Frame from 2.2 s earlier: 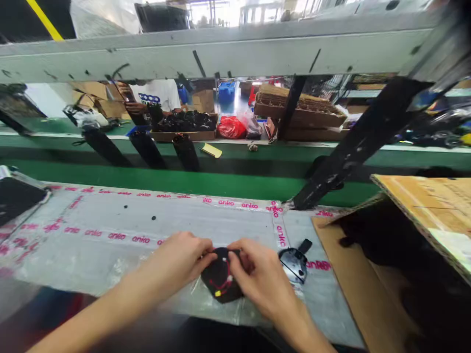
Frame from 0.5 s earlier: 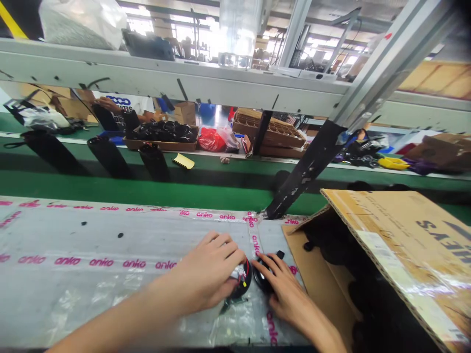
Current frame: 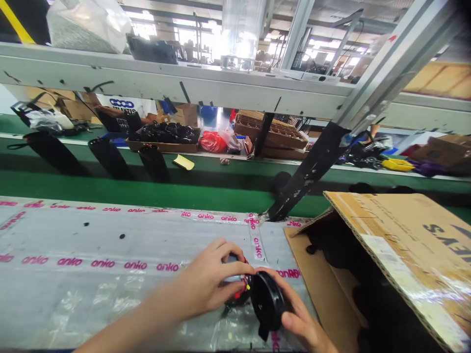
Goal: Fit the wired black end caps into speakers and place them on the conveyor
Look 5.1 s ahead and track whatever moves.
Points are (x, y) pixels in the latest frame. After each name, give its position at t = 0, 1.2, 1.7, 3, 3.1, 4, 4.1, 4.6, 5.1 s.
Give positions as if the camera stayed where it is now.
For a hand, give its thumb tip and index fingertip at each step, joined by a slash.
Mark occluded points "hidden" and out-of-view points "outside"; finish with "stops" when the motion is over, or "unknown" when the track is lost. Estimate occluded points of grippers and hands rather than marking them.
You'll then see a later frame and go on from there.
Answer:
black end cap with strap: (268, 300) (272, 281) (280, 276) (267, 279) (267, 279) (273, 286) (271, 284) (257, 287) (233, 279)
left hand: (241, 284)/(257, 277) (253, 278)/(258, 281) (256, 279)/(260, 282) (242, 272)/(236, 274) (241, 274)/(245, 271) (251, 279)/(252, 284) (251, 279)/(255, 284) (234, 282)/(243, 282) (211, 275)/(225, 248)
right hand: (287, 317)/(259, 274) (271, 269)/(267, 259) (295, 274)/(268, 252) (270, 297)/(264, 255) (271, 297)/(265, 255) (275, 306)/(266, 257) (274, 303)/(264, 256) (251, 333)/(252, 254) (211, 310)/(240, 258)

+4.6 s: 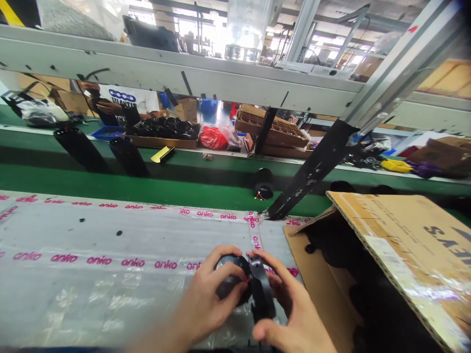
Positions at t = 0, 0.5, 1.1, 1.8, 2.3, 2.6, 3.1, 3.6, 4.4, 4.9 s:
black cylindrical speaker with wires: (233, 278) (228, 277) (236, 266) (241, 254) (237, 260) (240, 256) (247, 256) (243, 249) (239, 265) (225, 284)
black end cap with strap: (261, 290) (234, 281) (238, 271) (239, 266) (237, 269) (238, 267) (241, 269) (236, 278) (240, 270) (237, 287)
left hand: (234, 281)/(243, 282) (211, 275)/(225, 247) (226, 262)/(243, 257) (227, 250)/(241, 258) (212, 267)/(226, 254) (215, 262)/(230, 254) (213, 264)/(219, 256) (213, 270)/(216, 273) (220, 262)/(238, 253) (221, 317)/(247, 255)
right hand: (251, 334)/(252, 253) (210, 310)/(240, 257) (253, 281)/(246, 258) (251, 276)/(245, 269) (249, 278)/(244, 267) (251, 277)/(245, 267) (249, 270)/(247, 258) (249, 291)/(247, 272) (252, 280)/(250, 263) (251, 280)/(248, 263)

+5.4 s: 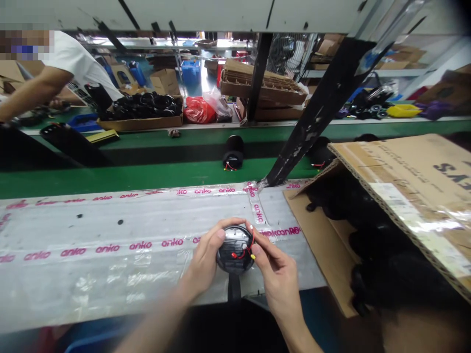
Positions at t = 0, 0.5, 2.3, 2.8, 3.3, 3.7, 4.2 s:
black cylindrical speaker with wires: (233, 249) (233, 246) (171, 127) (154, 124) stops
black end cap with strap: (235, 249) (236, 246) (166, 111) (145, 105) stops
black cylindrical speaker with wires: (233, 153) (233, 153) (233, 153) (209, 137) (212, 212) (216, 231) (229, 233)
black end cap with strap: hidden hidden hidden hidden (290, 235) (264, 239) (263, 228)
left hand: (222, 227)/(241, 220) (222, 226)/(242, 226) (182, 150)/(178, 148) (219, 148)/(211, 143) (216, 234)/(211, 191) (231, 249)/(207, 210) (237, 228)/(234, 224)
right hand: (252, 242)/(246, 229) (248, 270)/(248, 230) unknown

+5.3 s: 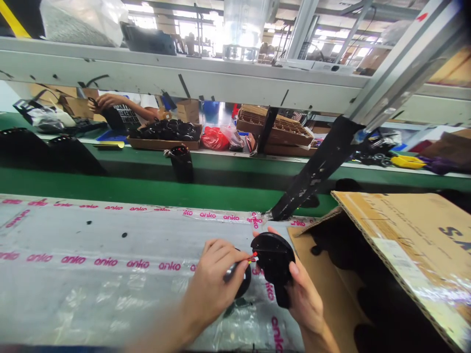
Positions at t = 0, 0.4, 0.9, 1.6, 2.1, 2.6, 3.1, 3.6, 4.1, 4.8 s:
black cylindrical speaker with wires: (237, 277) (239, 280) (239, 282) (237, 276) (227, 274) (230, 277) stops
black end cap with strap: (274, 258) (275, 263) (270, 268) (263, 268) (243, 276) (234, 276) stops
left hand: (244, 260)/(253, 262) (251, 261)/(253, 269) (251, 260)/(252, 270) (241, 265)/(246, 267) (235, 277)/(241, 269) (220, 263)/(235, 250) (214, 266)/(224, 256) (220, 307)/(229, 251) (225, 266)/(239, 248) (224, 256)/(240, 252)
right hand: (289, 258)/(269, 233) (283, 278)/(271, 242) (275, 277)/(271, 242) (266, 286)/(260, 245) (234, 315)/(243, 247) (240, 297)/(249, 244) (252, 278)/(250, 264) (254, 274)/(251, 260) (252, 276)/(248, 258) (241, 299)/(249, 259)

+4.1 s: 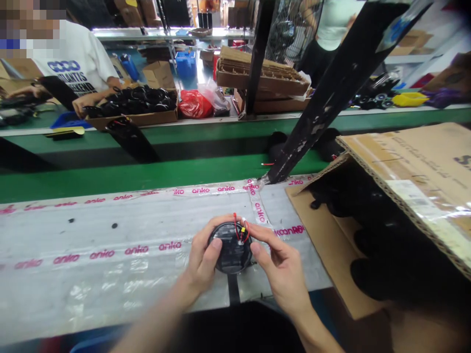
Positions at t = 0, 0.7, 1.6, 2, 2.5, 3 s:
black cylindrical speaker with wires: (228, 248) (230, 248) (228, 248) (226, 250) (219, 249) (219, 251)
left hand: (219, 240)/(233, 218) (218, 230)/(235, 223) (218, 235)/(236, 223) (227, 252)/(238, 220) (227, 281)/(241, 224) (226, 277)/(241, 226)
right hand: (250, 244)/(244, 227) (242, 266)/(245, 228) (245, 268)/(246, 228) (246, 256)/(247, 228) stops

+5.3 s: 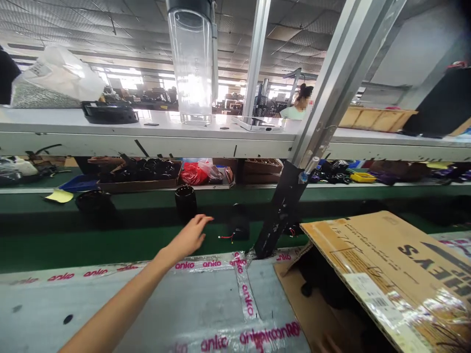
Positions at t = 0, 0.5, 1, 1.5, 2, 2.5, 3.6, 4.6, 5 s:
black cylindrical speaker with wires: (238, 223) (231, 222) (204, 340) outside outside outside outside outside outside
black end cap with strap: hidden hidden hidden (259, 340) outside outside outside outside outside
left hand: (206, 233)/(212, 223) (242, 234)/(240, 214) outside/(201, 294) outside/(184, 310) outside outside outside outside outside/(185, 319)

